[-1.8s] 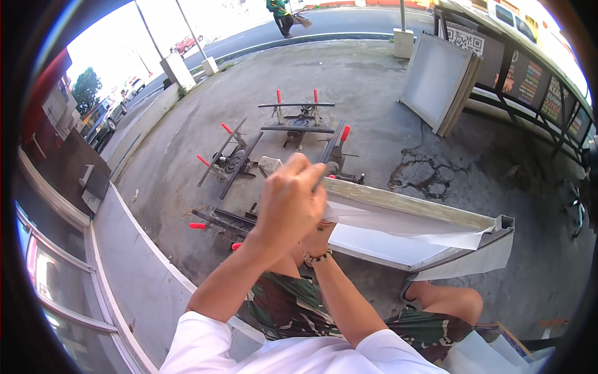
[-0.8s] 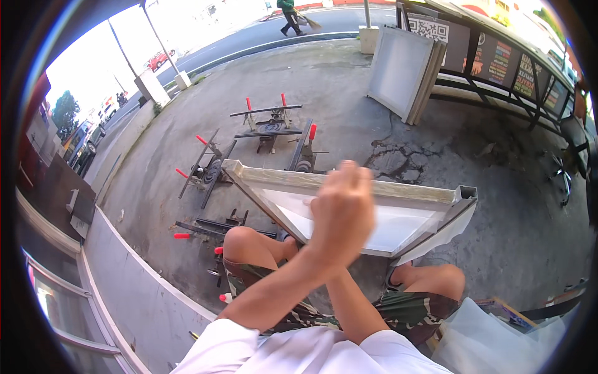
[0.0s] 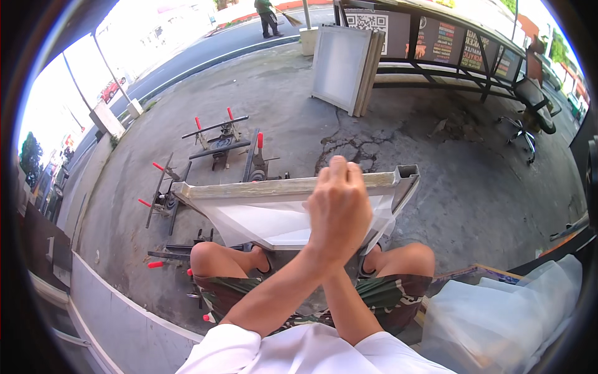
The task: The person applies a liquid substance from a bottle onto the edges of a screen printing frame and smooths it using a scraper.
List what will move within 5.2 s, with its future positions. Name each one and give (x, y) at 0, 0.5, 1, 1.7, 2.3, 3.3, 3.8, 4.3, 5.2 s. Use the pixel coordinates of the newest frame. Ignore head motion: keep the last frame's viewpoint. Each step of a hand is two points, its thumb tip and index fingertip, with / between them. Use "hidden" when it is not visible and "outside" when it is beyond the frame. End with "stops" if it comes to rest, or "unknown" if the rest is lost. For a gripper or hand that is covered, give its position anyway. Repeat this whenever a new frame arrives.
metal screen printing frame with white mesh: (294, 215) (297, 213) (292, 215) (302, 215) (305, 213) (293, 214) (293, 222) (288, 187) (303, 187)
small green scraper: hidden (259, 178) (358, 163) (224, 196) (221, 196) (167, 179) (168, 175) (165, 199) (171, 195)
left hand: (353, 186)/(351, 169) (268, 180)/(264, 167) (356, 163)/(346, 139) (224, 185)/(213, 172) (219, 183)/(212, 168) (161, 166)/(156, 153) (164, 168)/(167, 158) (158, 194)/(157, 194) (164, 190)/(161, 184)
right hand: (323, 210)/(321, 204) (321, 203)/(315, 203) (372, 217)/(376, 202) (409, 199)/(400, 204) (409, 197)/(403, 197) (404, 197)/(395, 202) (385, 219)/(404, 212) (365, 164)/(383, 155) (326, 154)/(310, 137)

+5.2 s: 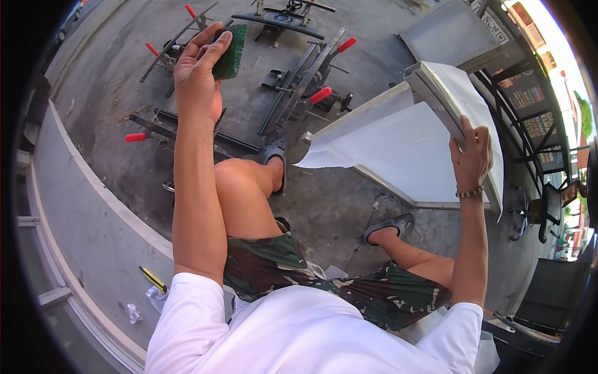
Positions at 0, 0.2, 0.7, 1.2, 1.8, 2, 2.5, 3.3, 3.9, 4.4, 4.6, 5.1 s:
metal screen printing frame with white mesh: (411, 150) (402, 142) (383, 130) (376, 135) (386, 135) (380, 133) (387, 126) (426, 167) (430, 165) (434, 169) (434, 166) (423, 163)
small green scraper: (229, 51) (228, 52) (234, 56) (234, 56) (252, 63) (252, 66) (268, 65) (375, 111) (355, 115) (353, 114) (354, 116) (358, 118)
left hand: (222, 38)/(219, 27) (223, 39)/(219, 27) (229, 42)/(226, 26) (231, 42)/(227, 26) (255, 46)/(247, 28) (254, 48)/(248, 30) (274, 55)/(263, 25) (369, 113)/(375, 100) (350, 115)/(357, 102) (347, 111)/(354, 99) (349, 113)/(355, 101) (358, 117)/(360, 105)
right hand: (457, 140)/(464, 117) (435, 127)/(437, 104) (399, 113)/(398, 89) (399, 128)/(396, 108) (396, 111)/(393, 95) (390, 108)/(387, 90) (390, 109)/(390, 89) (425, 148)/(426, 135) (486, 193)/(486, 195) (482, 205)/(481, 202) (483, 200)/(480, 200) (487, 196)/(483, 196)

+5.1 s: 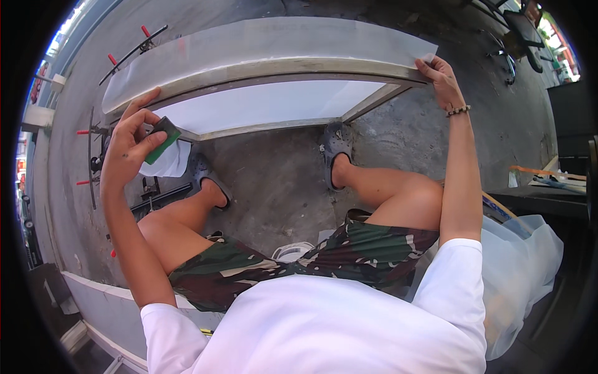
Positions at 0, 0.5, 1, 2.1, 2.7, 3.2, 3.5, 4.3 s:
metal screen printing frame with white mesh: (266, 101) (266, 102) (265, 104) (286, 84) (263, 95) (262, 99) (283, 95) (317, 90)
small green scraper: (162, 139) (258, 181) (208, 178) (223, 318) hidden hidden hidden hidden
plastic glue bottle with red cap: hidden hidden hidden (200, 268) (196, 279) (99, 244) (144, 110) (380, 24)
left hand: (160, 139)/(153, 130) (264, 181)/(263, 170) (207, 175)/(210, 158) (216, 310)/(205, 306) (199, 279)/(188, 279) (96, 255)/(98, 237) (122, 164)/(105, 112) (381, 11)/outside
right hand: (418, 60)/(416, 63) (425, 63)/(422, 66) (430, 63)/(429, 66) (442, 61)/(436, 63) (430, 65)/(428, 67) (416, 52)/(417, 61) (411, 51)/(414, 60) (412, 51)/(406, 59)

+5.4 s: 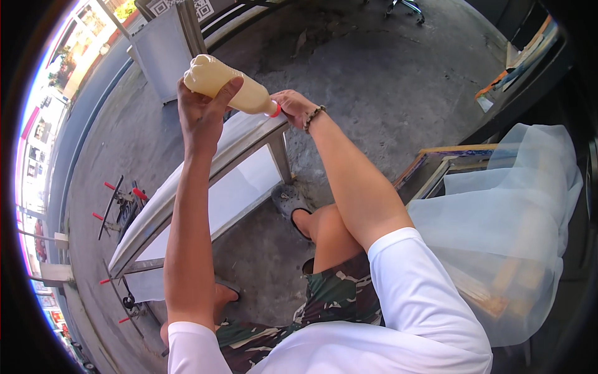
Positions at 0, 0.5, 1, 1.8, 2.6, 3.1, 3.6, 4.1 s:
metal screen printing frame with white mesh: (229, 187) (228, 189) (229, 191) (223, 195) (214, 203) (209, 208) stops
plastic glue bottle with red cap: (230, 86) (231, 85) (230, 83) (211, 90) (162, 129) (133, 162) (109, 198) (97, 230)
left hand: (241, 80)/(209, 71) (242, 78)/(212, 69) (241, 76)/(213, 67) (225, 85)/(193, 77) (176, 124)/(147, 119) (143, 157)/(117, 150) (116, 194)/(96, 190) (100, 225)/(84, 223)
right hand: (264, 97)/(258, 103) (266, 101)/(259, 105) (265, 100)/(258, 103) (261, 99)/(259, 105) (266, 100)/(268, 104) (270, 97)/(270, 103) (274, 95)/(276, 101) (280, 92)/(281, 100)

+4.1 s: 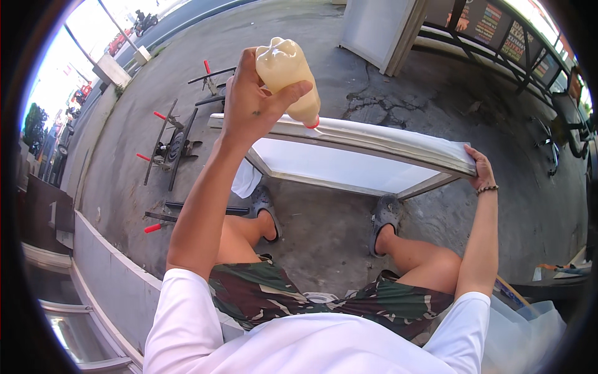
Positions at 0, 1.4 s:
plastic glue bottle with red cap: (290, 80) (177, 97)
left hand: (310, 83)/(278, 59) (183, 90)/(164, 84)

